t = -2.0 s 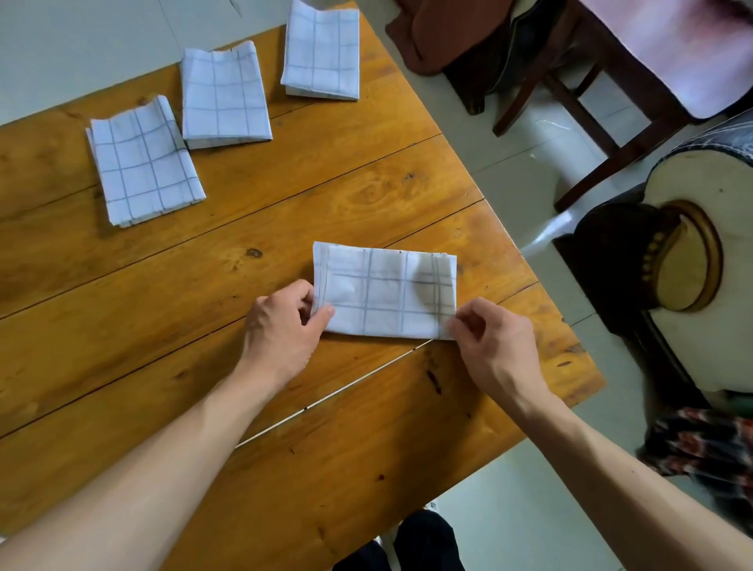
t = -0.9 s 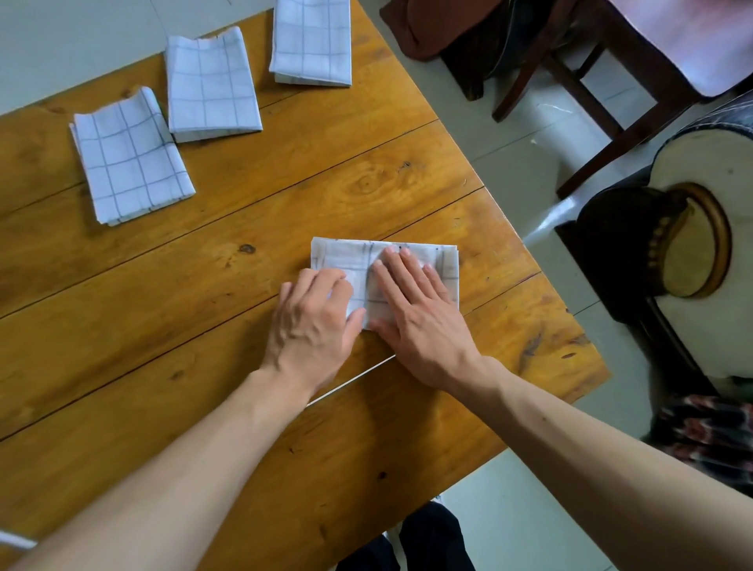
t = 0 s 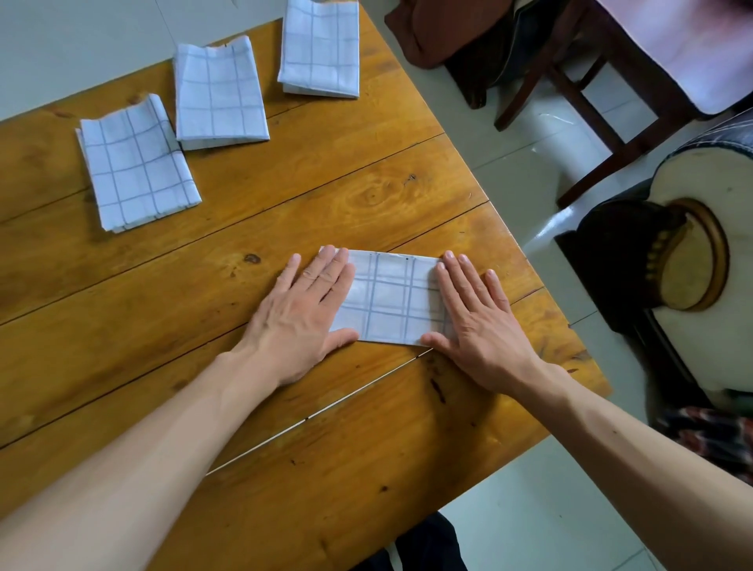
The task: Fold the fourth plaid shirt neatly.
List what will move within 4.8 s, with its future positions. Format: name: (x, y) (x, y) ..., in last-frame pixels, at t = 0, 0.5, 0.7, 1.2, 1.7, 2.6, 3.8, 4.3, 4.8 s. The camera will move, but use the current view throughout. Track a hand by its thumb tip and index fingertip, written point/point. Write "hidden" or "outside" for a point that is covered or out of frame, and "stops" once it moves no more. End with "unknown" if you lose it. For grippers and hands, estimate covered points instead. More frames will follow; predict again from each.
folded white checked cloth: (389, 298) (391, 298) (392, 295) (367, 317) hidden hidden hidden hidden hidden
left hand: (355, 330)/(349, 261) (333, 343)/(356, 307) (329, 317)/(343, 318) (298, 301)/(302, 303) unknown
right hand: (421, 331)/(442, 263) (427, 352)/(430, 290) (424, 354)/(428, 289) (428, 308)/(424, 299) unknown

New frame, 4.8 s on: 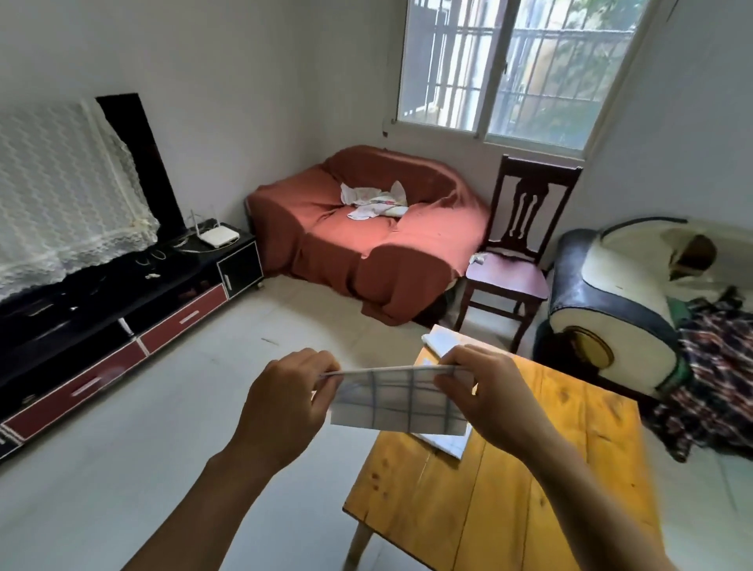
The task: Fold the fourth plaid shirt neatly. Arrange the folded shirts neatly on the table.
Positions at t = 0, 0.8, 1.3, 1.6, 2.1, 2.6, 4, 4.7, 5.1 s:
folded white checked cloth: (398, 399) (410, 415) (403, 456) (405, 464) (401, 459) (401, 459) (413, 469) (422, 472) (420, 473)
folded white cloth with dark grid: (447, 440) (447, 440) (447, 440) (447, 440) (447, 440) (447, 440) (439, 432) (440, 433) (439, 426)
left hand: (340, 373)/(337, 382) (391, 382)/(388, 386) (388, 430)/(386, 432) (391, 432)/(388, 429) (413, 382)/(412, 382) (431, 366)/(434, 366) (406, 423)/(433, 435) (410, 427)/(436, 437) (427, 383)/(450, 388)
right hand: (434, 378)/(438, 378) (451, 425)/(451, 424) (437, 460)/(441, 457) (442, 467)/(451, 466) (455, 422)/(466, 420) (441, 415)/(454, 418) (393, 439)/(421, 456) (399, 439)/(428, 462) (419, 399)/(444, 417)

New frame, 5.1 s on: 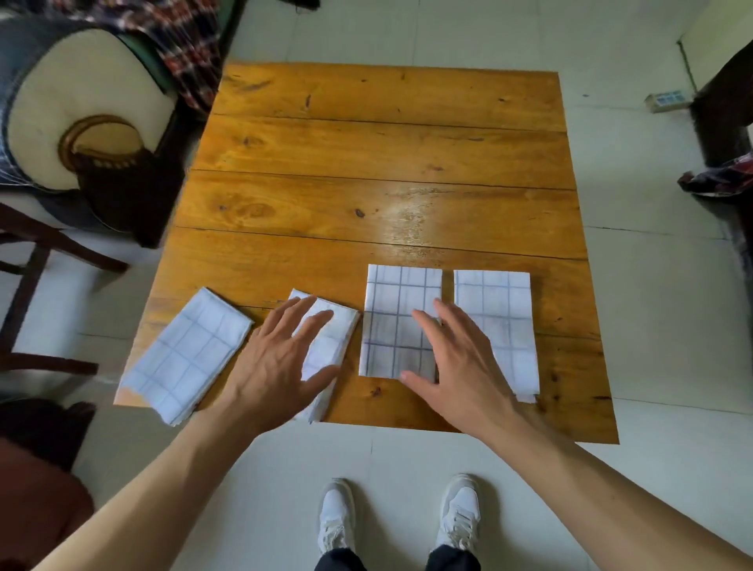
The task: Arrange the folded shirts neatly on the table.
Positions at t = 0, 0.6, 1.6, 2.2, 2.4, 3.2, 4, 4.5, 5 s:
folded white checked cloth: (315, 351) (304, 351) (318, 311) (313, 314) stops
folded white checked cloth: (188, 354) (188, 354) (188, 354) (188, 354) (188, 354) (200, 345) (225, 307) stops
left hand: (340, 366)/(330, 314) (274, 422)/(290, 374) (314, 366)/(315, 324) (289, 348)/(287, 311) (235, 347)/(238, 315) (166, 428)/(171, 369) (205, 360)/(199, 332) (215, 359)/(206, 332) (239, 357)/(237, 322)
right hand: (396, 369)/(413, 305) (279, 422)/(296, 372) (365, 359)/(374, 315) (335, 349)/(345, 312) (267, 354)/(275, 318) (160, 413)/(191, 364) (221, 360)/(227, 316) (225, 355)/(235, 310) (370, 346)/(372, 307)

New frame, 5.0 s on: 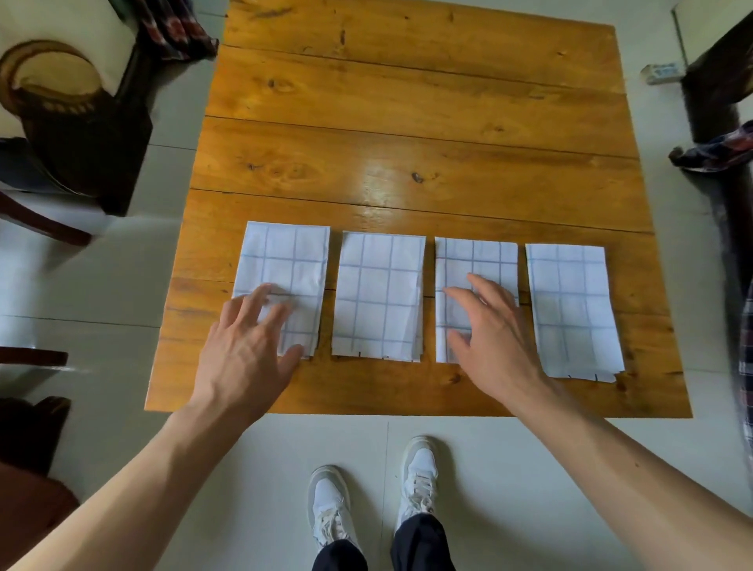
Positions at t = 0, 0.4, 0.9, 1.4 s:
left hand: (299, 348)/(291, 306) (308, 345)/(298, 302) (396, 345)/(386, 301) (395, 344)/(388, 296)
right hand: (451, 330)/(450, 286) (506, 327)/(507, 286) (558, 364)/(561, 296) (557, 354)/(554, 291)

